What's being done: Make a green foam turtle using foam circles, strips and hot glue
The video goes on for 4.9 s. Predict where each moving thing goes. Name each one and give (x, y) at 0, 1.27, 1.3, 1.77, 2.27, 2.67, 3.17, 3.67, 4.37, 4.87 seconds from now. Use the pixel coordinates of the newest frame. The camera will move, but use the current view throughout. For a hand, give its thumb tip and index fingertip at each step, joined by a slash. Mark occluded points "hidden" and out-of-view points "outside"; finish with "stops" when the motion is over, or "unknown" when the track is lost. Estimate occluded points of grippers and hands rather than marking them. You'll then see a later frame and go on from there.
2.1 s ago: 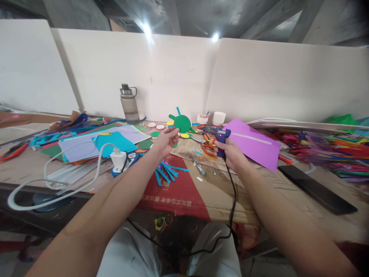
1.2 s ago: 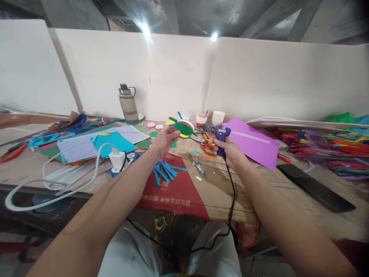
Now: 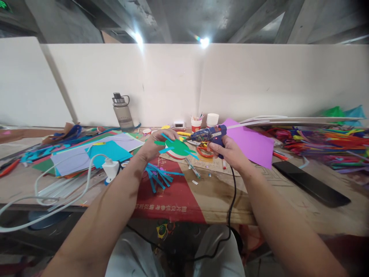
green foam turtle: (178, 148) (176, 147) (176, 147) (176, 147) (176, 147) (175, 146) (174, 132) (178, 132) (177, 131) (177, 135)
blue hot glue gun: (214, 135) (214, 135) (214, 135) (215, 135) (215, 135) (214, 135) (231, 142) (261, 161) (256, 166) (260, 170)
left hand: (176, 150)/(170, 142) (175, 142)/(168, 137) (175, 143)/(168, 137) (176, 148)/(172, 140) (175, 146)/(173, 140) (172, 144)/(171, 139) (173, 137)/(170, 134) (175, 138)/(169, 136) (173, 136)/(170, 133) (174, 140)/(172, 134)
right hand: (208, 144)/(211, 145) (208, 143)/(212, 146) (208, 143)/(212, 146) (207, 144)/(211, 145) (208, 144)/(212, 145) (208, 145)/(212, 145) (223, 146)/(228, 150) (255, 163)/(265, 169) (256, 164)/(269, 167) (195, 155)/(196, 156)

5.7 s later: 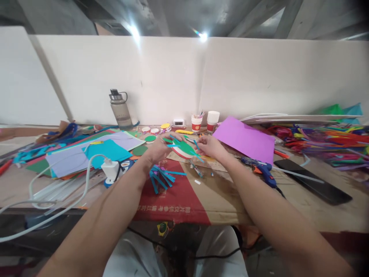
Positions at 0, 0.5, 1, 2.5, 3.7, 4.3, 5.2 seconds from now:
green foam turtle: (183, 148) (180, 150) (176, 148) (176, 144) (181, 126) stops
short blue foam strip: (195, 143) (193, 137) (188, 144) (188, 147) (192, 137) stops
left hand: (182, 149)/(180, 140) (176, 144)/(173, 140) (172, 145)/(170, 138) (176, 144)/(173, 139) (181, 132)/(177, 135) stops
right hand: (196, 145)/(197, 146) (196, 141)/(195, 141) (195, 147)/(188, 148) (192, 147)/(183, 147) (195, 135)/(193, 132) stops

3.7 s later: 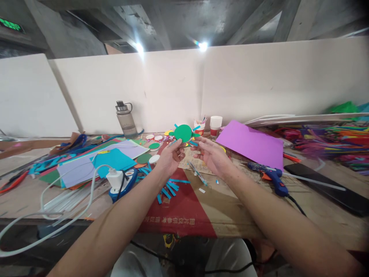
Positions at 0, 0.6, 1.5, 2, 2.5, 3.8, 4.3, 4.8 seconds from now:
green foam turtle: (183, 133) (183, 134) (183, 134) (183, 133) (182, 134) (202, 141) (190, 149) (191, 148)
left hand: (183, 139)/(180, 142) (184, 140)/(181, 142) (185, 141)/(181, 143) (183, 139)/(180, 141) (182, 140)/(179, 142) (180, 138)/(185, 148) (190, 149)/(187, 150) unknown
right hand: (197, 142)/(195, 139) (198, 142)/(196, 139) (197, 142)/(196, 140) (198, 141)/(196, 138) (197, 141)/(195, 138) (202, 143)/(207, 144) (193, 149)/(196, 151) (197, 152)/(200, 151)

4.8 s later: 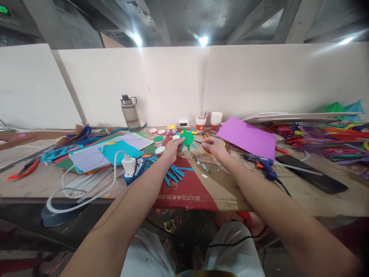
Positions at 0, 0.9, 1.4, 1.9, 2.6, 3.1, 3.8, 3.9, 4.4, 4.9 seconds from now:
right hand: (200, 143)/(202, 143) (198, 138)/(203, 145) (198, 140)/(203, 146) (197, 141)/(201, 146) (199, 139)/(198, 138) stops

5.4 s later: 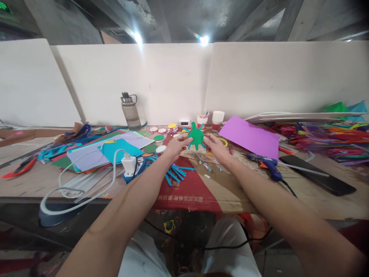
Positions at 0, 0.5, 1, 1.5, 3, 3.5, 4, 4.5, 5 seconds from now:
green foam turtle: (196, 136) (192, 132) (176, 123) (178, 126) (191, 138) (188, 135) stops
left hand: (195, 139)/(190, 140) (190, 132)/(185, 134) (174, 123)/(171, 126) (177, 125)/(173, 128) (193, 138)/(186, 140) (189, 135)/(182, 138) stops
right hand: (201, 137)/(201, 138) (203, 135)/(204, 140) (206, 136)/(207, 140) (225, 130)/(224, 131) (230, 152)/(229, 149) (222, 143)/(221, 140) (212, 154)/(210, 152) (208, 159)/(207, 158) (206, 156)/(207, 157)

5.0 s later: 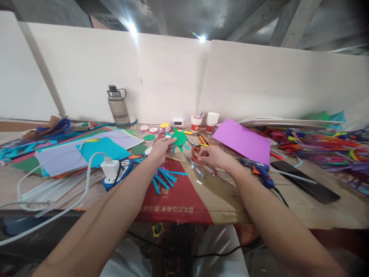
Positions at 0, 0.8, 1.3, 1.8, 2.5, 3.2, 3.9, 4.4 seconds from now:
green foam turtle: (179, 138) (185, 152) (184, 156) stops
peach marker pen: hidden hidden hidden hidden (197, 117) (199, 111) (187, 130) (222, 114)
left hand: (181, 139)/(174, 141) (186, 149)/(179, 151) (177, 143)/(175, 150) (166, 132)/(163, 142) (206, 169)/(195, 173) (184, 138)/(182, 146) (184, 133)/(181, 134) (180, 135)/(177, 134)
right hand: (199, 160)/(200, 161) (199, 151)/(199, 154) (198, 150)/(199, 154) (196, 129)/(195, 133) (199, 118)/(198, 117) (205, 105)/(205, 109) (192, 132)/(194, 132) (231, 114)/(230, 123)

